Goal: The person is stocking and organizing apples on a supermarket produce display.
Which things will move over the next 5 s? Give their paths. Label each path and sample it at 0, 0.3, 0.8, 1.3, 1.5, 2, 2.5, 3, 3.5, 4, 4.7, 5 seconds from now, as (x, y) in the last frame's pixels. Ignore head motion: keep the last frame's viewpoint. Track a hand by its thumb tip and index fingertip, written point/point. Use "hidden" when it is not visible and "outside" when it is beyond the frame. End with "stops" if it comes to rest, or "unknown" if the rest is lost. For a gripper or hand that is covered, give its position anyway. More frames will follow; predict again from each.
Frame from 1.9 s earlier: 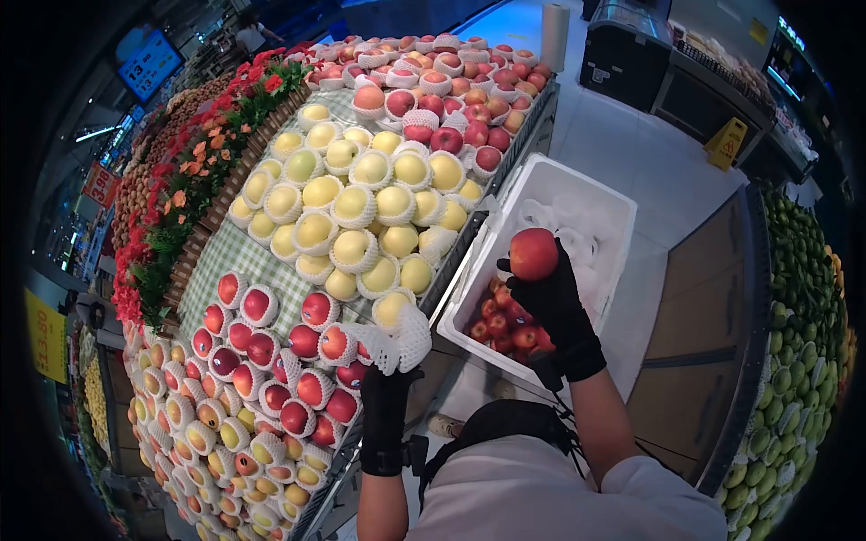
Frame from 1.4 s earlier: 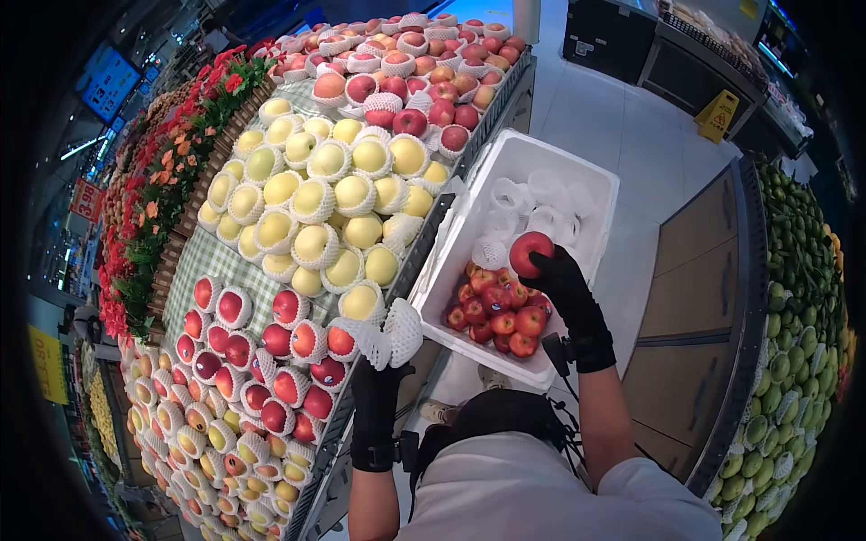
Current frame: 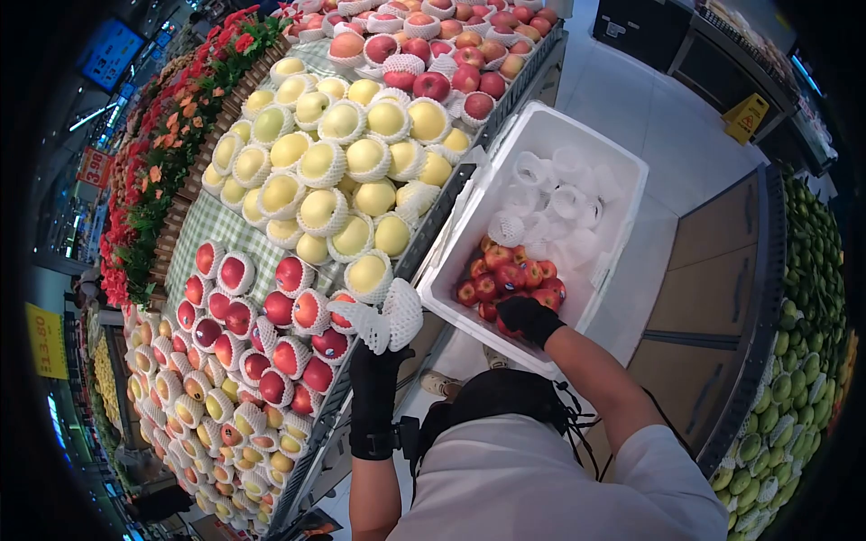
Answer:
bunch of white foam nets: (383, 319) (393, 315) (442, 319) (484, 300) (531, 233) (561, 214) (561, 214) hidden hidden hidden hidden hidden
left hand: (404, 350)/(394, 325) (413, 346)/(404, 322) (427, 330)/(436, 329) (452, 324)/(446, 318) (440, 323)/(437, 315) (431, 336)/(431, 326) (390, 356)/(390, 339) (357, 378)/(361, 366) (312, 389)/(319, 379) (274, 405)/(278, 395) (255, 416)/(260, 407) (256, 417)/(261, 408)
right hand: (503, 317)/(505, 319) (505, 309)/(507, 309) (489, 292)/(469, 282) (498, 304)/(486, 286) (542, 240)/(554, 214) (584, 206)/(596, 191) (542, 230)/(542, 227) (507, 247)/(505, 247) (455, 262)/(452, 261) (372, 292)/(369, 288) (319, 320)/(327, 323) (297, 334)/(298, 331)

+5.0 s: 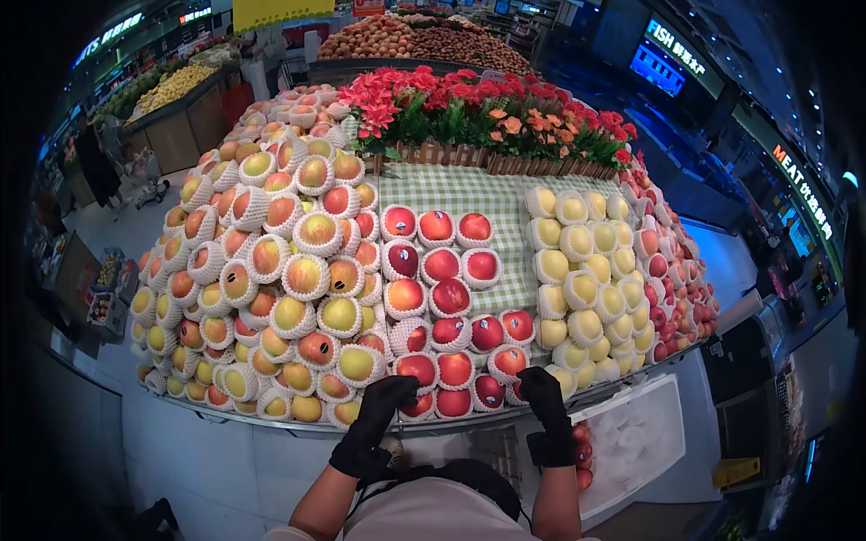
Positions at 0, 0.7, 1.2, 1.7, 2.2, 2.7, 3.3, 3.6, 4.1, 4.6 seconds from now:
red apple with sticker: (475, 227) (475, 227) (475, 227) (475, 227) (471, 226) (491, 218) (500, 285) (482, 315) (476, 319) (482, 324)
white foam net sleeve: (475, 231) (475, 231) (475, 231) (475, 231) (467, 229) (487, 222) (492, 285) (477, 309) stops
left hand: (407, 386)/(414, 382) (409, 370)/(413, 366) (415, 372)/(417, 369) (417, 374)/(420, 369) (411, 375)/(414, 370) (424, 368)/(426, 364) (454, 337)/(449, 321) (469, 324)/(469, 307) (468, 341)/(462, 321) (471, 334)/(454, 296)
right hand: (522, 378)/(518, 374) (508, 290)/(506, 266) (484, 260)/(499, 229) (475, 254)/(491, 214) (465, 245)/(470, 209) (488, 237)/(497, 202) (495, 311)/(509, 256) (474, 346)/(494, 284) (490, 341)/(495, 299) (487, 354)/(500, 296)

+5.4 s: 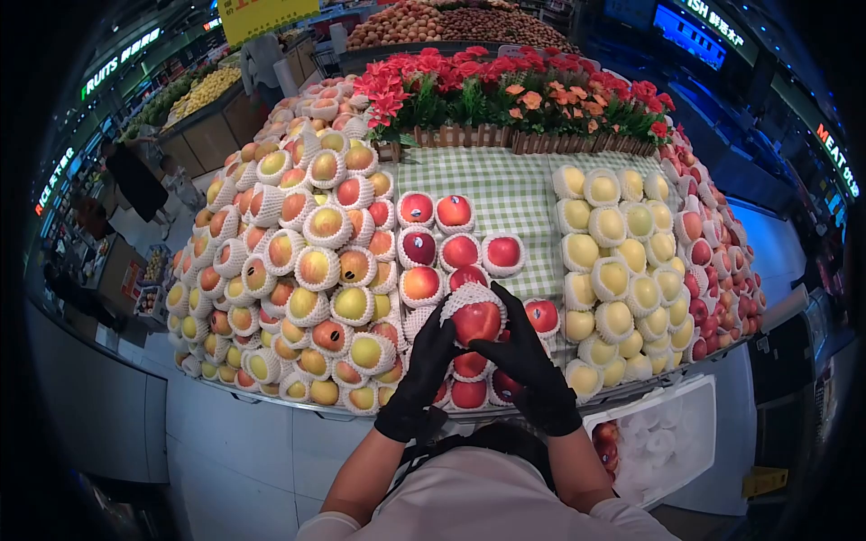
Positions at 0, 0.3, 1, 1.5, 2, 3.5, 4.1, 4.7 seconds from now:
red apple with sticker: (476, 321) (482, 322) (491, 334) (487, 335) (491, 329) (463, 303) (448, 303) (470, 318)
white foam net sleeve: (474, 307) (478, 309) (487, 320) (483, 320) (487, 314) (506, 308) (505, 320) (508, 323)
left hand: (452, 324)/(454, 303) (454, 325)/(462, 319) (464, 330)/(467, 310) (455, 323)/(460, 309) (460, 324)/(464, 306) (464, 309)/(459, 292) (460, 328)/(473, 312) (475, 336)/(467, 305)
right hand: (471, 348)/(494, 287) (461, 346)/(497, 288) (477, 359)/(499, 298) (478, 365)/(496, 297) (480, 356)/(503, 290) (517, 308)/(529, 288) (522, 311)/(523, 301) (527, 320)/(531, 317)

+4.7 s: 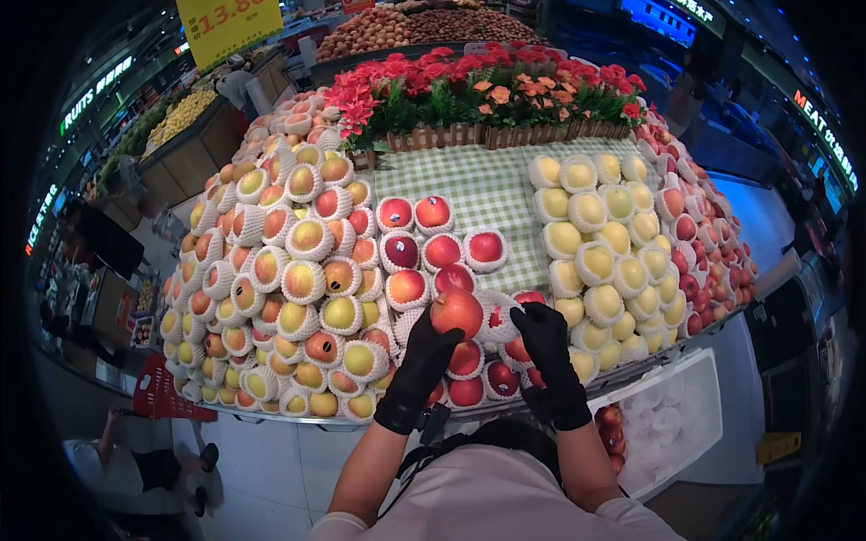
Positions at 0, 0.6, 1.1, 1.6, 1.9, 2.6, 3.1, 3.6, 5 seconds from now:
red apple with sticker: (456, 315) (482, 330) (449, 307) (426, 314) (424, 324) (440, 346) (524, 362) (589, 383) (634, 417)
white foam net sleeve: (495, 316) (505, 310) (497, 322) (488, 332) (501, 332) (532, 357) (593, 379) (633, 413) (639, 404)
left hand: (462, 333)/(452, 303) (498, 359)/(470, 300) (476, 332)/(462, 306) (407, 312)/(449, 310) (404, 318)/(441, 317) (460, 369)/(455, 347) (535, 385)/(536, 360) (560, 361)/(598, 378) (625, 425)/(623, 416)
right hand: (513, 312)/(518, 308) (523, 325)/(523, 324) (521, 331)/(526, 332) (515, 339)/(518, 343) (526, 345)/(526, 346) (554, 375)/(562, 373) (620, 399)/(622, 400) (654, 434)/(654, 435) (675, 427)/(672, 417)

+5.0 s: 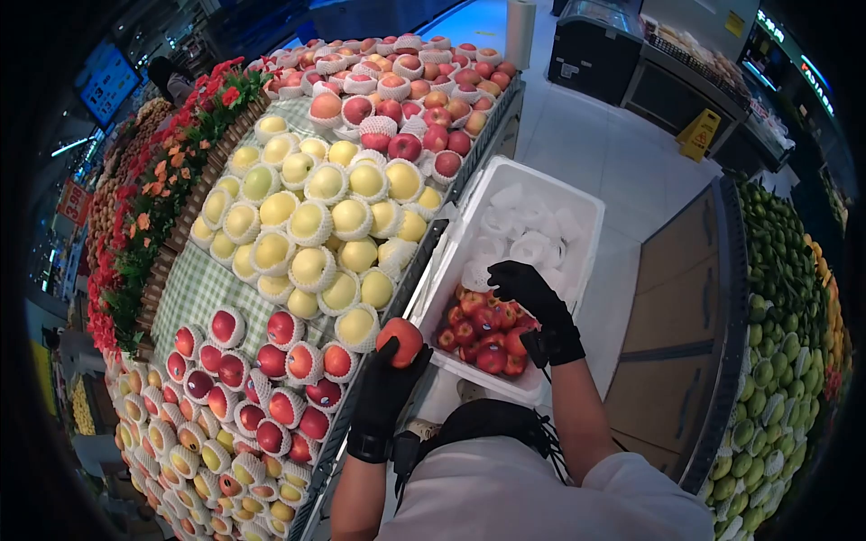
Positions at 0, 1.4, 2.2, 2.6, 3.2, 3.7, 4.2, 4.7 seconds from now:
red apple with sticker: (399, 342) (463, 321) (446, 332) (438, 334) (438, 335) (438, 335) hidden hidden
left hand: (404, 353)/(407, 341) (362, 366)/(363, 345) (337, 387)/(342, 371) (334, 391)/(340, 375) (333, 388)/(337, 372) (308, 406)/(318, 398) (280, 439)/(290, 430) (260, 461)/(270, 451)
right hand: (497, 279)/(489, 271) (469, 339)/(466, 304) (448, 341)/(452, 326) (445, 345)/(441, 324) (458, 329)/(447, 315) (433, 323)/(430, 322) (344, 374)/(363, 372) (297, 393)/(319, 393)

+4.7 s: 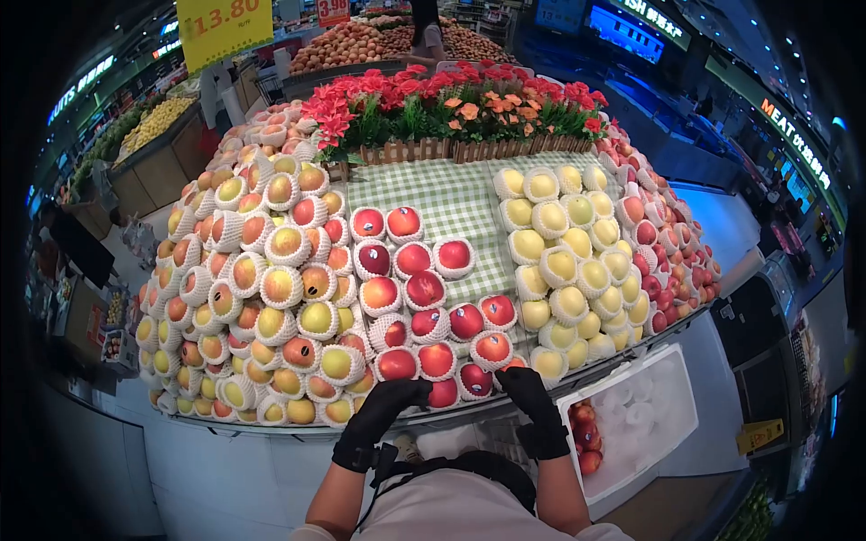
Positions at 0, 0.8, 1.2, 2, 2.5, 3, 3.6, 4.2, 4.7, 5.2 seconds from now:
red apple in white foam net: (403, 223) (403, 223) (403, 223) (403, 223) (403, 223) (403, 223) (402, 220) (438, 234) (446, 294) (450, 301)
left hand: (416, 388)/(428, 388) (379, 391)/(392, 390) (389, 383)/(397, 380) (402, 363)/(408, 362) (386, 365)/(391, 368) (383, 371)/(392, 370) (380, 371)/(390, 368) (396, 346)/(403, 340) (429, 310)/(427, 292) (435, 320)/(423, 291)
right hand: (497, 371)/(501, 384) (465, 348)/(467, 342) (473, 325)/(476, 323) (480, 309)/(482, 295) (435, 266)/(446, 228) (400, 249)/(402, 202) (397, 236)/(399, 202) (427, 257)/(438, 209) (440, 322)/(458, 260) (466, 307)/(470, 270)

